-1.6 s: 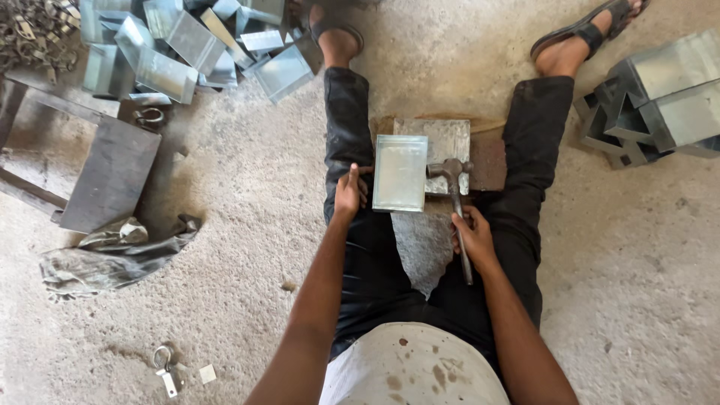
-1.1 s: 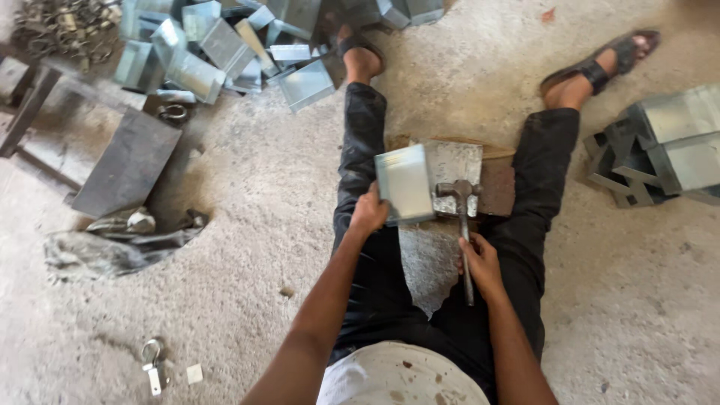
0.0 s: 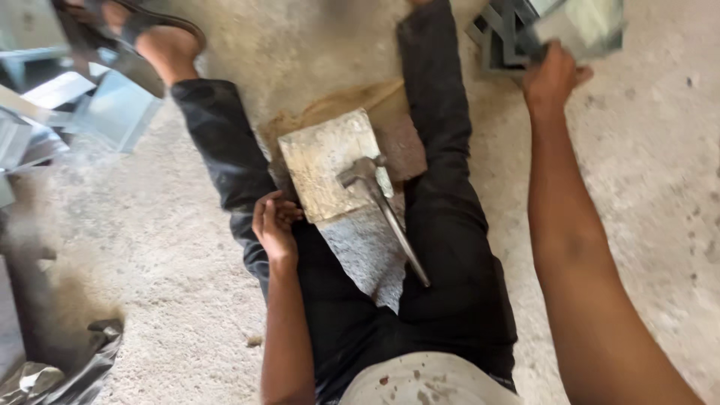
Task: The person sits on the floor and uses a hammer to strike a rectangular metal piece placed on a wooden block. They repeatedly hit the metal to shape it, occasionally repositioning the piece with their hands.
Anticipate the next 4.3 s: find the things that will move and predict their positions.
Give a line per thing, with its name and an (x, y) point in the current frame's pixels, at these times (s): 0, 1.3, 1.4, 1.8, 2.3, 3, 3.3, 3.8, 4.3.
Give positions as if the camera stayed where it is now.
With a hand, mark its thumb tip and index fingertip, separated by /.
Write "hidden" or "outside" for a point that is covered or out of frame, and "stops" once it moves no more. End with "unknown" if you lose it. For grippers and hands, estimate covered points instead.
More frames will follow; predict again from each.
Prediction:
ball-peen hammer: (385, 208) (388, 180) (395, 184) (412, 188) (396, 188) (425, 187) (407, 177) (407, 201) (367, 217)
rectangular sheet-metal box: (579, 27) (313, 225) (315, 229) (308, 205) (309, 208) (290, 217) (290, 221) (282, 220) (329, 186)
left hand: (268, 203)/(278, 196) (298, 199)/(282, 177) (299, 193)/(284, 169) (324, 158)/(339, 133) (321, 161)/(341, 136) (326, 171)/(326, 168) (326, 170)/(325, 171) (319, 182)/(309, 163) (340, 177)/(320, 154)
right hand: (539, 61)/(538, 49) (391, 206)/(388, 189) (394, 208)/(391, 186) (402, 241)/(418, 199) (392, 225)/(401, 191) (421, 244)/(433, 212) (416, 237)/(421, 200) (414, 262)/(419, 224) (379, 280)/(382, 255)

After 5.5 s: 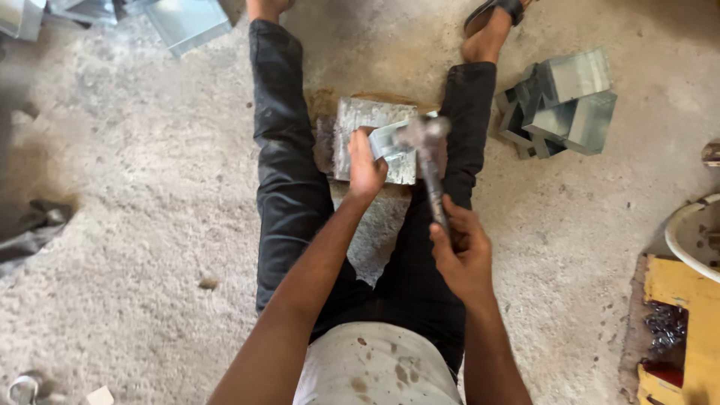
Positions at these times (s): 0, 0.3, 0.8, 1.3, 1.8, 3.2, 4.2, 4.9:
ball-peen hammer: (432, 178) (461, 178) (602, 195) (438, 178) (426, 194) (442, 195) (410, 158) (473, 145)
rectangular sheet-metal box: (399, 139) (397, 142) (365, 154) (351, 153) (349, 146) (365, 148) (412, 126) (416, 121)
left hand: (377, 156)/(375, 131) (367, 156)/(366, 133) (338, 161)/(343, 145) (324, 147)/(331, 122) (324, 147)/(317, 108) (398, 171)/(389, 150) (367, 135)/(381, 133) (370, 131)/(384, 136)
right hand: (433, 227)/(443, 202) (453, 225)/(465, 202) (529, 247)/(560, 242) (434, 218)/(445, 196) (422, 226)/(433, 207) (434, 224)/(447, 208) (437, 215)/(441, 193) (475, 220)/(485, 199)

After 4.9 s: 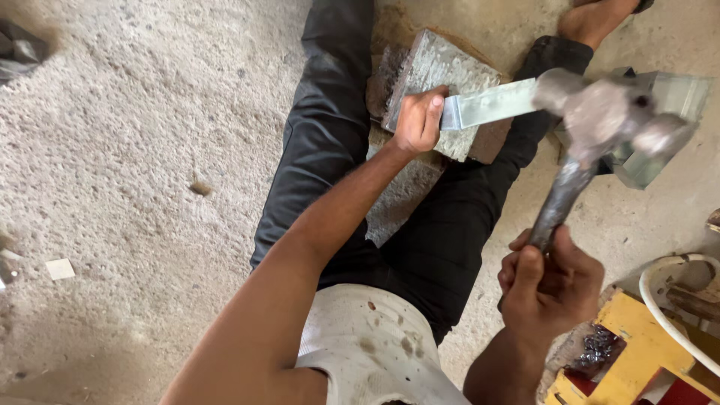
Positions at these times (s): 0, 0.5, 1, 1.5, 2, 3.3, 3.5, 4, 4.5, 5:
ball-peen hammer: (576, 169) (608, 203) (531, 154) (492, 148) (492, 149) (522, 180) (549, 194) (497, 172) (587, 237) (535, 181)
rectangular sheet-metal box: (491, 105) (487, 108) (485, 105) (488, 108) (483, 112) (428, 131) (427, 130) (427, 128) (480, 119) (484, 114)
left hand: (438, 94)/(445, 105) (437, 99)/(448, 100) (434, 96)/(446, 99) (438, 99)/(447, 104) (435, 99)/(443, 105) (465, 115)/(433, 131) (464, 114)/(433, 132) (463, 115)/(430, 137) (436, 98)/(446, 98) (439, 98)/(449, 103)
right hand: (535, 245)/(562, 231) (544, 267)/(578, 265) (505, 220)/(527, 202) (500, 211)/(514, 199) (484, 212)/(499, 193) (505, 226)/(525, 208) (512, 233)/(535, 220) (489, 215)/(504, 198) (533, 288)/(566, 280) (510, 251)/(531, 230)

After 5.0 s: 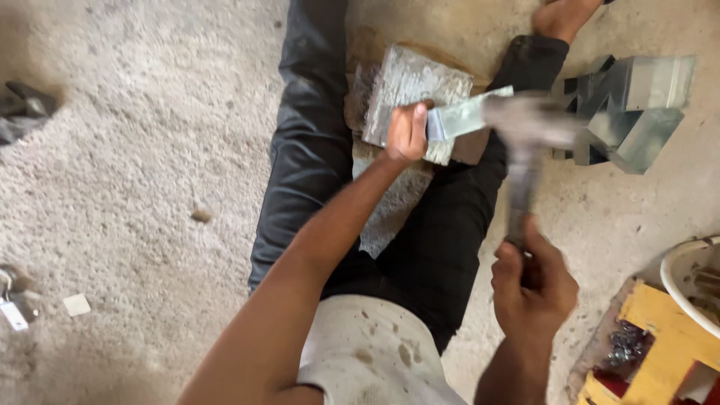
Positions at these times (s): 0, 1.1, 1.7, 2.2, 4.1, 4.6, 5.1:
ball-peen hammer: (522, 174) (451, 189) (461, 165) (460, 169) (436, 157) (467, 192) (459, 182)
rectangular sheet-metal box: (469, 114) (408, 128) (404, 129) (399, 129) (462, 72) (405, 106) (396, 134)
left hand: (421, 105)/(434, 108) (380, 112)/(381, 99) (369, 135)/(371, 96) (373, 165)/(339, 134) (469, 71)/(493, 46) (437, 100)/(460, 58) (417, 109)/(437, 83)
right hand: (507, 248)/(526, 224) (440, 225)/(454, 205) (449, 198)/(464, 183) (448, 201)/(464, 182) (434, 190)/(441, 174) (453, 221)/(469, 204) (452, 187)/(467, 172)

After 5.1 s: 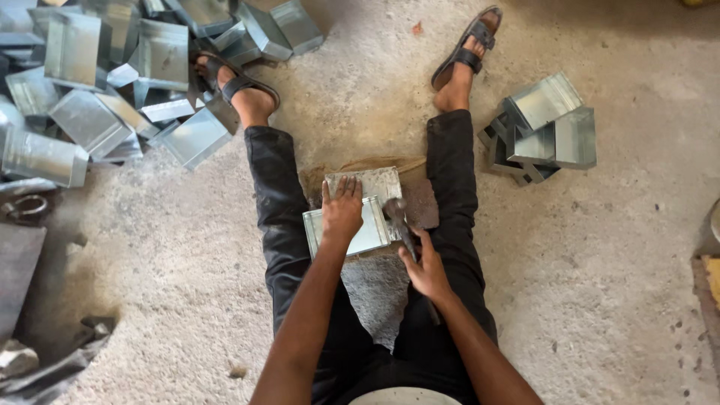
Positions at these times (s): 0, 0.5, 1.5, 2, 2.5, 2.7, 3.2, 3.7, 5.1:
ball-peen hammer: (408, 242) (406, 220) (419, 209) (422, 221) (371, 224) (367, 220) (434, 206) (407, 226) (427, 242)
rectangular sheet-metal box: (348, 228) (344, 225) (339, 214) (339, 216) (373, 192) (368, 193) (353, 209) (341, 213) (368, 185)
left hand: (354, 204)/(358, 180) (352, 198)/(360, 178) (361, 199)/(359, 198) (359, 200)/(359, 198) (352, 213)/(344, 193) (347, 208)/(339, 188) (332, 195)/(323, 173) (322, 202)/(314, 176) (332, 198)/(336, 190)
right hand: (403, 249)/(413, 231) (404, 225)/(412, 205) (422, 224)/(430, 204) (417, 239)/(425, 220) (369, 258)/(373, 235) (365, 249)/(365, 225) (423, 221)/(432, 201) (404, 241)/(408, 227) (424, 275)/(436, 258)

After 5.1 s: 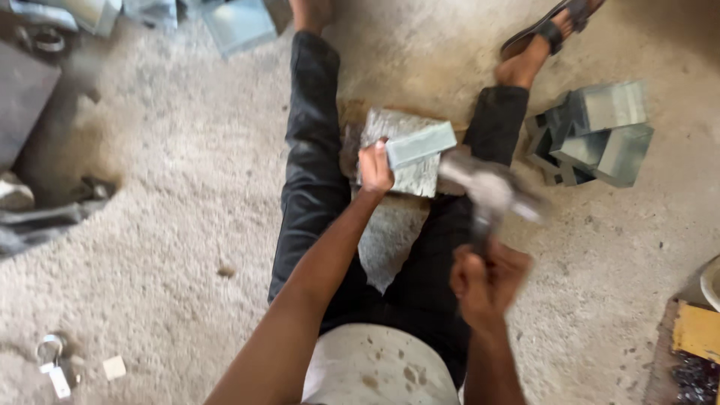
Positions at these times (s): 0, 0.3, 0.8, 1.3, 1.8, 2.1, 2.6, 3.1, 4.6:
ball-peen hammer: (484, 225) (425, 196) (454, 190) (439, 220) (455, 220) (450, 225) (448, 230) (448, 230) (463, 202)
rectangular sheet-metal box: (420, 145) (422, 140) (420, 136) (397, 144) (396, 181) (308, 70) hidden hidden hidden
rectangular sheet-metal box: (609, 107) (609, 107) (609, 107) (609, 107) (609, 107) (609, 107) (609, 107) (605, 122) (387, 171)
left hand: (380, 147)/(384, 140) (380, 143)/(391, 139) (382, 140)/(386, 139) (410, 152)/(406, 142) (372, 187)/(362, 162) (297, 104)/(293, 94) (376, 174)/(376, 165) (374, 208)/(379, 203) (395, 156)/(422, 133)
right hand: (472, 257)/(493, 245) (436, 227)/(444, 207) (442, 213)/(454, 199) (432, 224)/(446, 215) (454, 235)/(461, 216) (457, 240)/(458, 229) (541, 185)/(575, 171) (566, 147)/(581, 135) (450, 217)/(472, 189)

